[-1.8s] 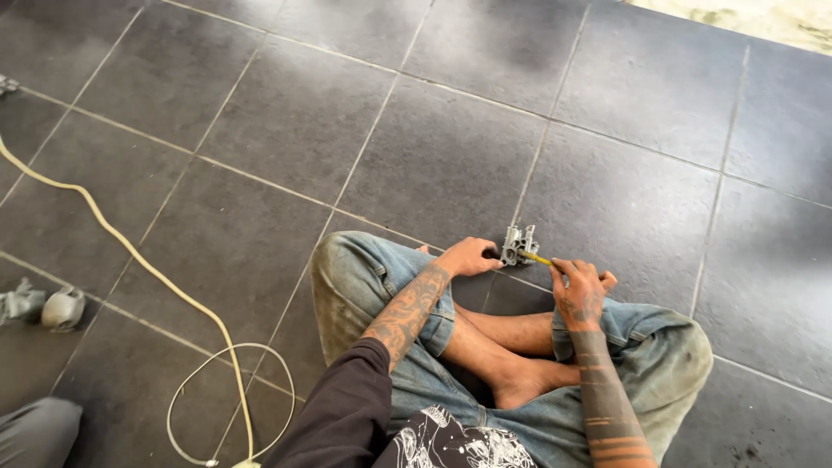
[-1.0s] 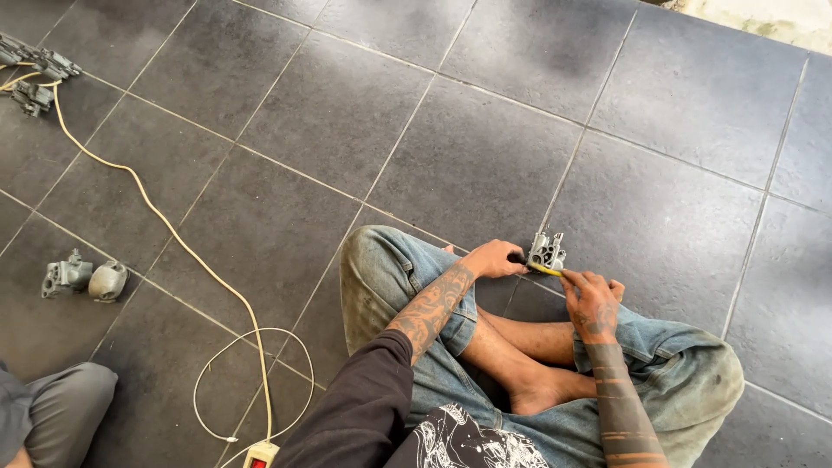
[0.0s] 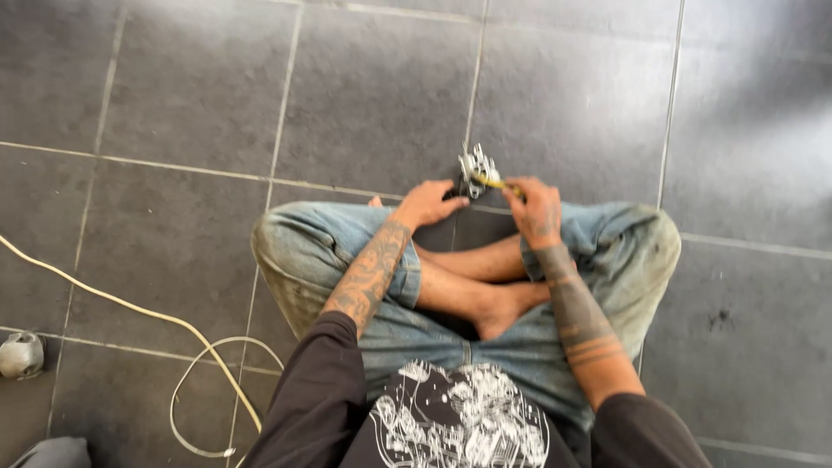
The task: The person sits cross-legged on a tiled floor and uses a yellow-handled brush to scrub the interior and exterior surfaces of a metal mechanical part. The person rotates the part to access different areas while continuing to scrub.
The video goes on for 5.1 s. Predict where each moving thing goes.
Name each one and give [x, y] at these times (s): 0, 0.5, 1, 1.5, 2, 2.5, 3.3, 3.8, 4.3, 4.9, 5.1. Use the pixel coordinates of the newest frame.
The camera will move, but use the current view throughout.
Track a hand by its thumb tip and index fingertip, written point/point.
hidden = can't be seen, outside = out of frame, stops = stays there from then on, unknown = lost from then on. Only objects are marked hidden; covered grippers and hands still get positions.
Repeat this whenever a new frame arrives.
yellow-handled brush: [499, 185] [495, 185] [493, 191] [512, 178] [491, 200] [515, 175] [494, 191] [508, 178] [496, 196] stops
left hand: [468, 200]/[455, 197] [471, 203]/[451, 194] [474, 201]/[454, 196] [469, 204]/[455, 194] [453, 205]/[460, 158] [451, 205]/[459, 154] [455, 210]/[460, 159] stops
right hand: [503, 189]/[507, 184] [501, 187]/[504, 185] [501, 191]/[502, 193] [521, 182]/[519, 184] [493, 197]/[503, 198] [518, 175]/[531, 177] [491, 189]/[501, 190] [510, 177]/[519, 182] [491, 192]/[502, 196] [493, 189]/[505, 195] [495, 187]/[508, 193]

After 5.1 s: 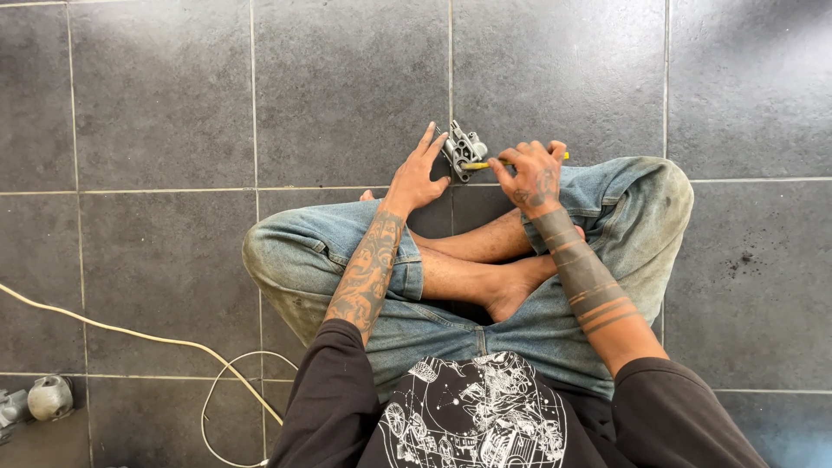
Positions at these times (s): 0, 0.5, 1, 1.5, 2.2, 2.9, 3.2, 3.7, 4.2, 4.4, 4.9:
yellow-handled brush: [490, 164] [490, 163] [492, 157] [494, 155] [486, 161] [488, 155] [488, 158] [498, 151] [508, 140] stops
left hand: [450, 185]/[449, 135] [451, 185]/[449, 135] [451, 187]/[450, 133] [448, 188]/[448, 134] [448, 183]/[442, 125] [437, 178]/[442, 136] [438, 178]/[442, 136] [442, 175]/[436, 155] [463, 190]/[443, 153] [465, 196]/[448, 154] [467, 195]/[450, 145]
right hand: [488, 158]/[502, 163] [490, 158]/[501, 162] [492, 152]/[504, 158] [492, 150]/[504, 155] [484, 161]/[495, 158] [487, 155]/[496, 152] [485, 159]/[495, 155] [501, 149]/[508, 149] [514, 140]/[519, 140] [511, 144]/[513, 135] [523, 158]/[518, 135]

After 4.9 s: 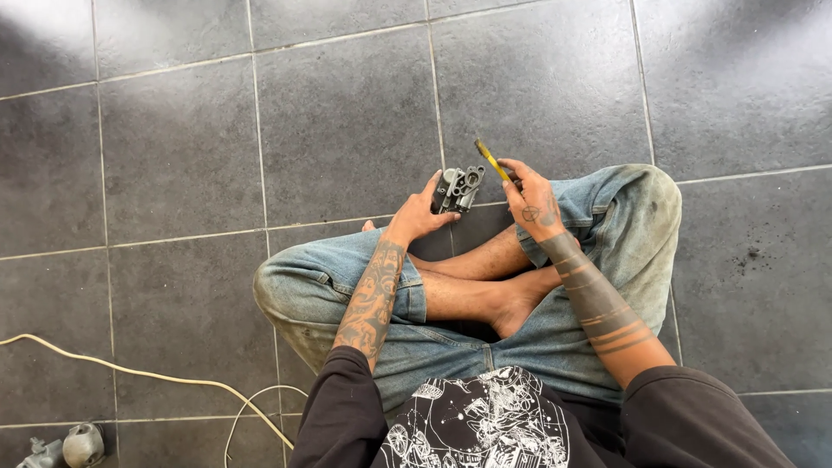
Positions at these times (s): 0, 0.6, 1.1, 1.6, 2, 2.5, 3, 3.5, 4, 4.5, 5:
yellow-handled brush: [495, 164] [482, 187] [487, 188] [480, 191] [493, 180] [486, 183] [473, 194] [477, 190] [487, 178] [483, 183] [476, 192]
right hand: [509, 179]/[501, 158] [492, 199]/[481, 184] [500, 199]/[486, 183] [498, 204]/[487, 189] [504, 191]/[494, 175] [501, 193]/[490, 180] [488, 203]/[476, 192] [491, 200]/[480, 186] [499, 186]/[490, 173] [494, 193]/[485, 181] [488, 201]/[479, 191]

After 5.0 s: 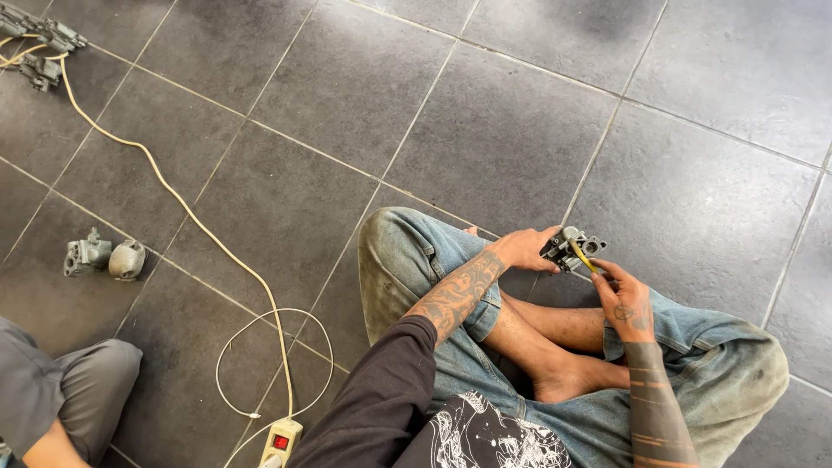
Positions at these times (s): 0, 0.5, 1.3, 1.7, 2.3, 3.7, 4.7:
yellow-handled brush: [588, 261] [603, 254] [593, 258] [606, 254] [620, 256] [636, 251] [598, 247]
left hand: [560, 274]/[560, 229] [560, 275]/[560, 230] [557, 269]/[560, 227] [549, 262]/[559, 227] [548, 266]/[557, 237] [545, 261]/[558, 228] [544, 256]/[559, 224]
right hand: [595, 275]/[591, 262] [611, 269]/[609, 255] [602, 275]/[600, 259] [612, 269]/[613, 255] [624, 268]/[626, 255] [641, 258]/[642, 255] [611, 250]/[606, 247]

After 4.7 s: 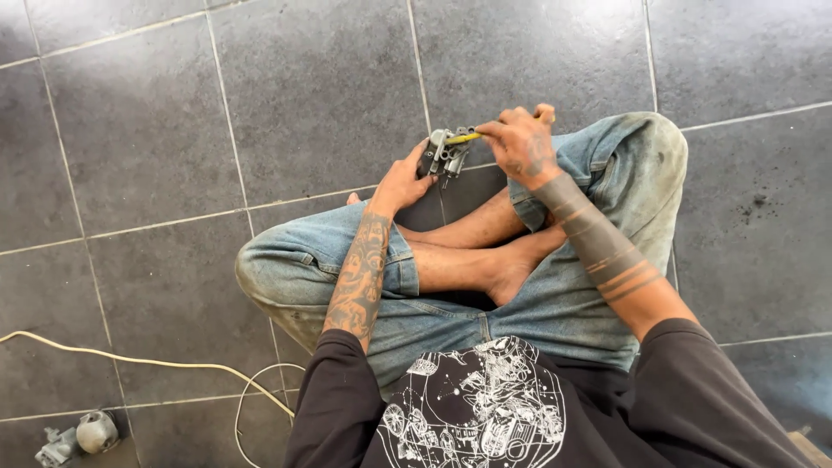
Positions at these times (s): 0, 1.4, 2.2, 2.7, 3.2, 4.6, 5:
grey metal carburetor body: [446, 155] [449, 151] [449, 151] [457, 148] [467, 150] [471, 320] [479, 347]
yellow-handled brush: [472, 135] [552, 75] [533, 80] [509, 118] [498, 105] [571, 240] [566, 320]
left hand: [434, 176]/[429, 136] [435, 199]/[425, 156] [602, 349]/[614, 335] [489, 177]/[429, 135] [471, 175]/[447, 121] [487, 334]/[450, 287] [475, 371]/[474, 304]
right hand: [484, 130]/[479, 130] [562, 84]/[556, 78] [549, 89]/[543, 82] [503, 109]/[518, 122] [498, 95]/[515, 118] [540, 252]/[594, 232] [538, 341]/[566, 310]

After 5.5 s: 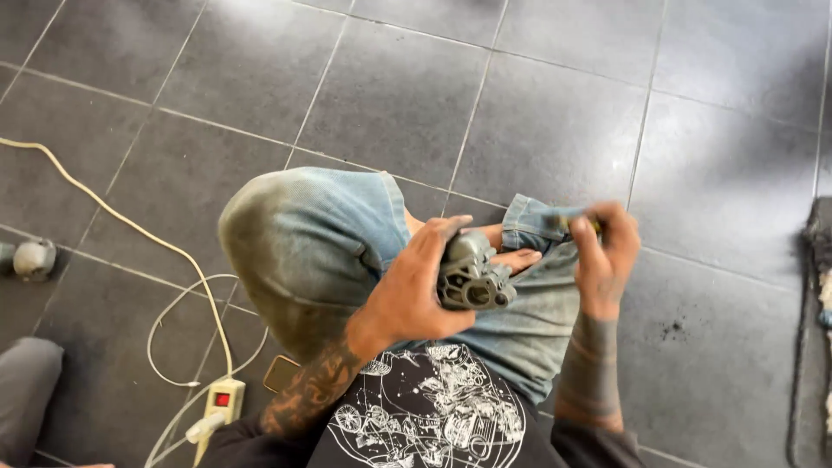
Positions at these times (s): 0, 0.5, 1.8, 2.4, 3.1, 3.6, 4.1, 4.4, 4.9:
grey metal carburetor body: [472, 274] [493, 293] [476, 330] [477, 332] [495, 337] [583, 364] [522, 373] [488, 377] [498, 352]
yellow-handled brush: [572, 224] [584, 310] [563, 298] [552, 319] [597, 354] [675, 387] [762, 425] [618, 356] [546, 375]
left hand: [466, 307]/[471, 215] [513, 338]/[482, 246] [492, 364]/[461, 280] [491, 367]/[468, 281] [508, 371]/[487, 281] [585, 397]/[570, 310] [468, 402]/[555, 330] [463, 380]/[526, 359] [481, 362]/[521, 350]
right hand: [576, 217]/[578, 222] [579, 308]/[584, 303] [536, 287]/[578, 297] [536, 286]/[573, 301] [614, 319]/[640, 331] unknown

